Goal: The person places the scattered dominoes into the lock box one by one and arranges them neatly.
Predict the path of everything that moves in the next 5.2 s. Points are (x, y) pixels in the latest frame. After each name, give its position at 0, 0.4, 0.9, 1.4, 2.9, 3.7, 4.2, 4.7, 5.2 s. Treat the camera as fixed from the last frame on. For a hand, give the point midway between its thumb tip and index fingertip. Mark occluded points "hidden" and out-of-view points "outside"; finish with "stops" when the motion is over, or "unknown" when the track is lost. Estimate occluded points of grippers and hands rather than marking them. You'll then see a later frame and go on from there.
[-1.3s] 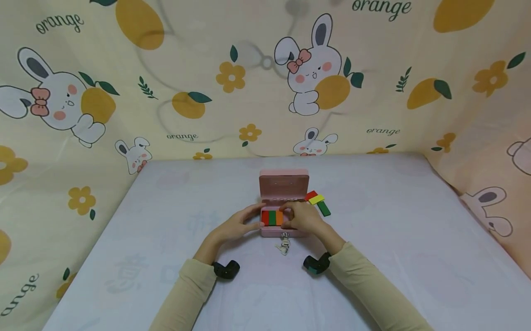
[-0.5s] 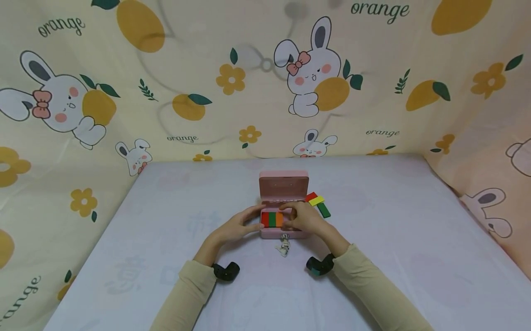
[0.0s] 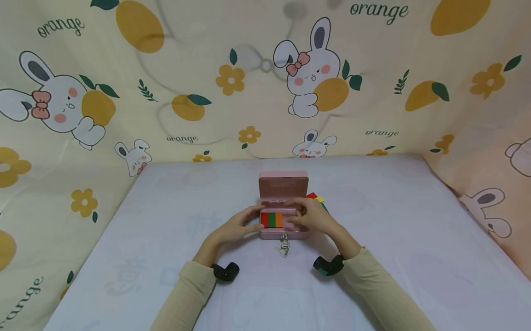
right hand: (291, 213) (297, 215) (312, 211) (326, 209) (330, 212) (329, 214) (328, 214) (326, 212) (323, 212)

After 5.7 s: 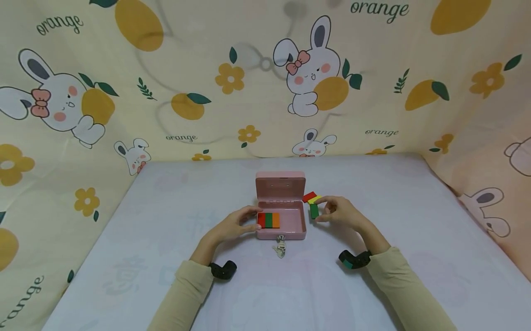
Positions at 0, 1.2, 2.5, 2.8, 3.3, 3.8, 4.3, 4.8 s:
green domino: (314, 211) (304, 210) (292, 211) (289, 212) (286, 212) (282, 214) (282, 219) (284, 220)
right hand: (320, 212) (310, 212) (298, 213) (295, 214) (291, 213) (287, 216) (288, 220) (288, 221)

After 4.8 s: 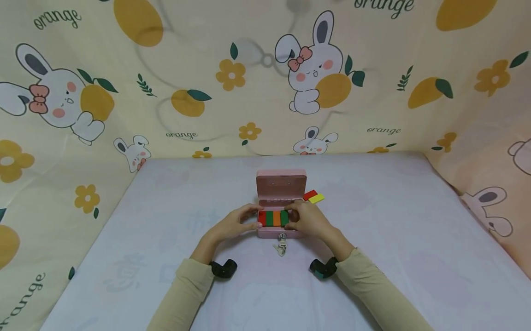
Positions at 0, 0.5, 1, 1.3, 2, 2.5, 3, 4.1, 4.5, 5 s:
right hand: (289, 219) (288, 219) (288, 219) (288, 220) (291, 215) (297, 211) (304, 207) (319, 198) (324, 196) (324, 198)

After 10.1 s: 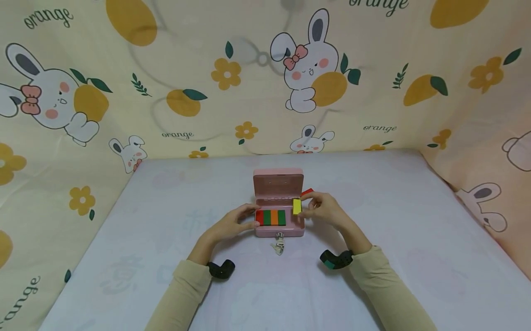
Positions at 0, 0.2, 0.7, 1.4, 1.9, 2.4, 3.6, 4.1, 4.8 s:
yellow domino: (297, 207) (295, 208) (292, 212) (289, 215) stops
right hand: (304, 208) (303, 209) (299, 212) (296, 216) (295, 217) (294, 218) (294, 218) (303, 207) (314, 194)

